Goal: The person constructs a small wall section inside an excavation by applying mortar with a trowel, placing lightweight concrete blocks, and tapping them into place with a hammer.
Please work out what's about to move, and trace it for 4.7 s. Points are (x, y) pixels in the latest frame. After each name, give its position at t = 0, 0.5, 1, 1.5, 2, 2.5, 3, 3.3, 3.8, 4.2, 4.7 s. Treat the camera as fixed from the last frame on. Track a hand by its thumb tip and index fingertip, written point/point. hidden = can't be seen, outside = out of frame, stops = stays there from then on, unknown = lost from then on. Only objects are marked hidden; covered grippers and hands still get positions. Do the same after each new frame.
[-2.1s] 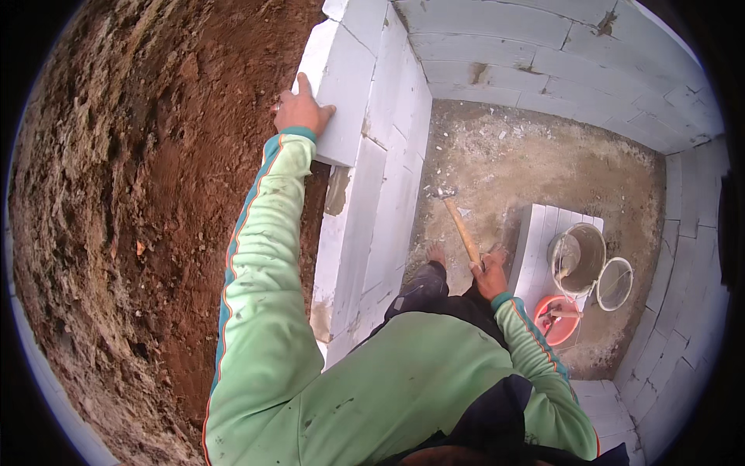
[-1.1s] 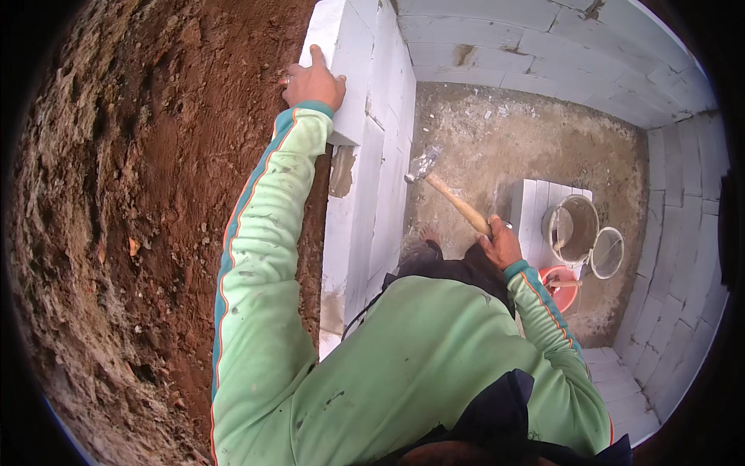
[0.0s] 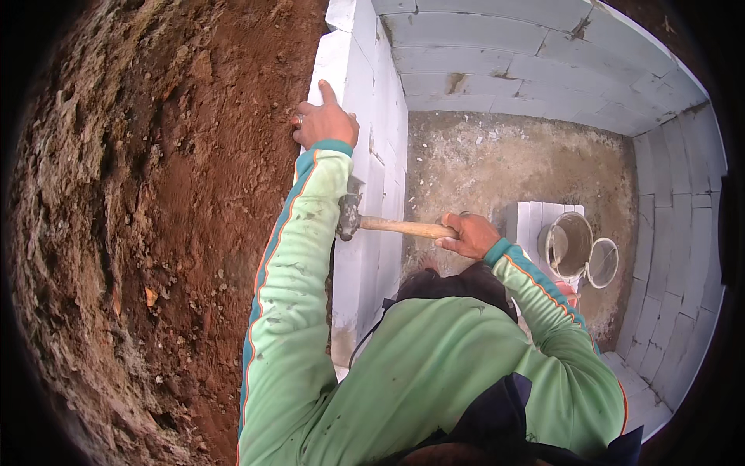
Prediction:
wooden-handled hammer: (404, 227) (440, 173) (411, 98) (415, 97) (423, 91) outside outside outside outside (400, 5) (487, 158)
left hand: (349, 116)/(320, 85) (359, 76)/(318, 46) (355, 50)/(326, 25) (354, 54)/(326, 26) (355, 55)/(328, 29) (358, 52)/(331, 26) (357, 51)/(332, 25) (357, 51)/(331, 25) (354, 52)/(328, 25) (354, 51)/(327, 26) (341, 54)/(316, 35)
right hand: (441, 246)/(448, 228) (445, 200)/(448, 199) (412, 107)/(410, 114) (415, 107)/(412, 115) (425, 102)/(426, 107) outside outside outside outside (421, 21)/(428, 21) (491, 180)/(497, 183)

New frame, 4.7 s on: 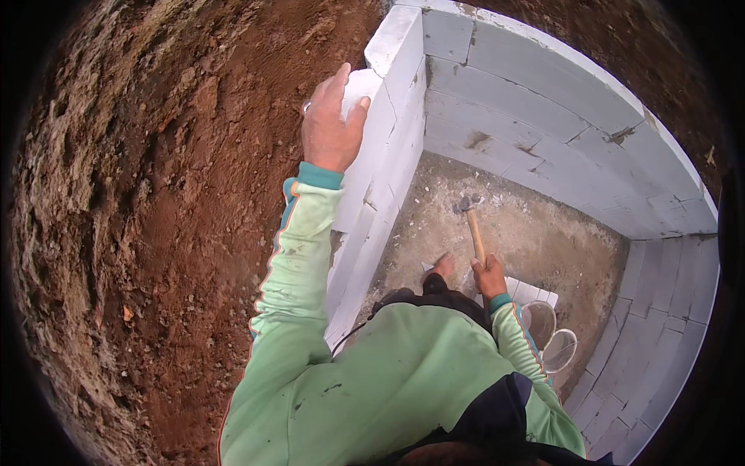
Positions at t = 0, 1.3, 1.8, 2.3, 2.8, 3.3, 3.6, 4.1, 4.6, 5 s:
wooden-handled hammer: (476, 236) (382, 250) (439, 295) (429, 196) (407, 159) (432, 223) (470, 322) (456, 353) (466, 330) (466, 330)
left hand: (362, 107)/(344, 75) (325, 218)/(323, 196) (326, 218)/(325, 196) (350, 166)/(354, 120) (345, 165)/(358, 119) (332, 150)/(347, 107) (427, 215)/(451, 184) (397, 264)/(384, 250) (475, 246)/(478, 220) (499, 220)/(512, 208)
right hand: (472, 260)/(477, 263) (381, 273)/(398, 262) (434, 315)/(445, 313) (420, 188)/(416, 187) (402, 146)/(403, 147) (425, 230)/(428, 223) (460, 325)/(463, 321) (446, 350)/(448, 357) (502, 333)/(499, 337) (500, 340)/(494, 346)

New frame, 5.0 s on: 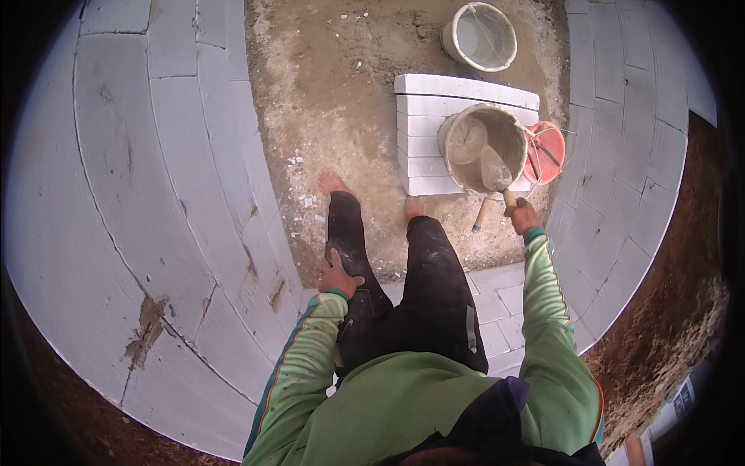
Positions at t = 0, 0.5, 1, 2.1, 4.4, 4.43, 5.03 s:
wooden-handled mortar trowel: (502, 182) (393, 78) (374, 72) (367, 69) (304, 359) (300, 380) outside
left hand: (362, 281)/(330, 250) (345, 258)/(319, 233) (345, 242)/(322, 220) (344, 245)/(324, 222) (393, 335)/(373, 324) (395, 341)/(373, 329) (476, 287)/(483, 278)
right hand: (505, 210)/(509, 204) (390, 93)/(396, 99) (367, 77)/(367, 82) (366, 57)/(364, 63) (324, 375)/(305, 371) (313, 403)/(293, 401) outside

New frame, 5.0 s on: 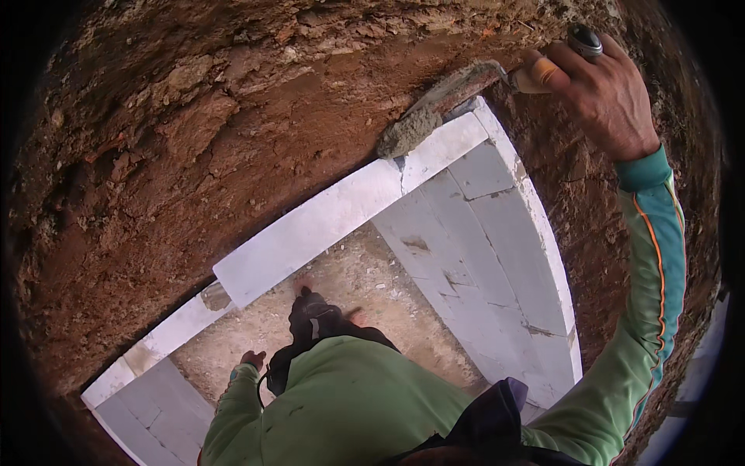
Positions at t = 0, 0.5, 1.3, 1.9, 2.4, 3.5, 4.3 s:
wooden-handled mortar trowel: (477, 84) (511, 179) (468, 128) (461, 127) (461, 201) (490, 151) (493, 195)
left hand: (267, 353)/(253, 353) (288, 354)/(286, 351) (296, 362)/(287, 359) (299, 371)/(295, 369) (301, 361)/(292, 359) (274, 336)/(266, 337) (267, 325)/(261, 333)
right hand: (565, 77)/(538, 54) (547, 220)/(556, 196) (537, 135)/(519, 120) (516, 145)/(510, 128) (492, 244)/(493, 229) (507, 188)/(499, 189) (524, 242)/(517, 233)

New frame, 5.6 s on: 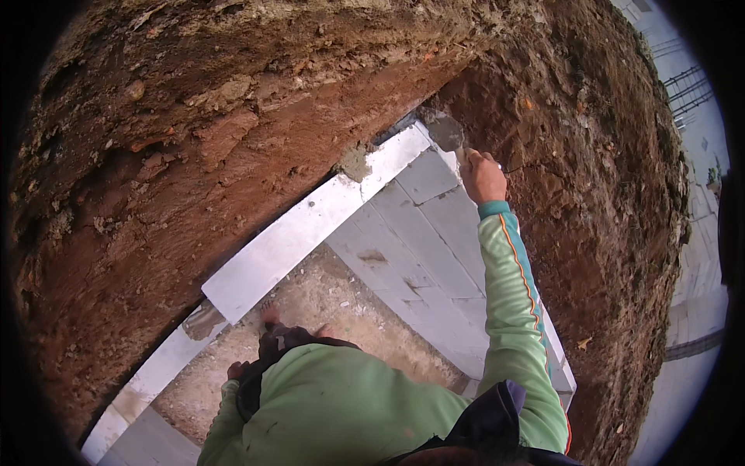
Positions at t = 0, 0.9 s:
wooden-handled mortar trowel: (452, 140) (447, 179)
right hand: (465, 165)/(470, 152) (476, 204)/(469, 204)

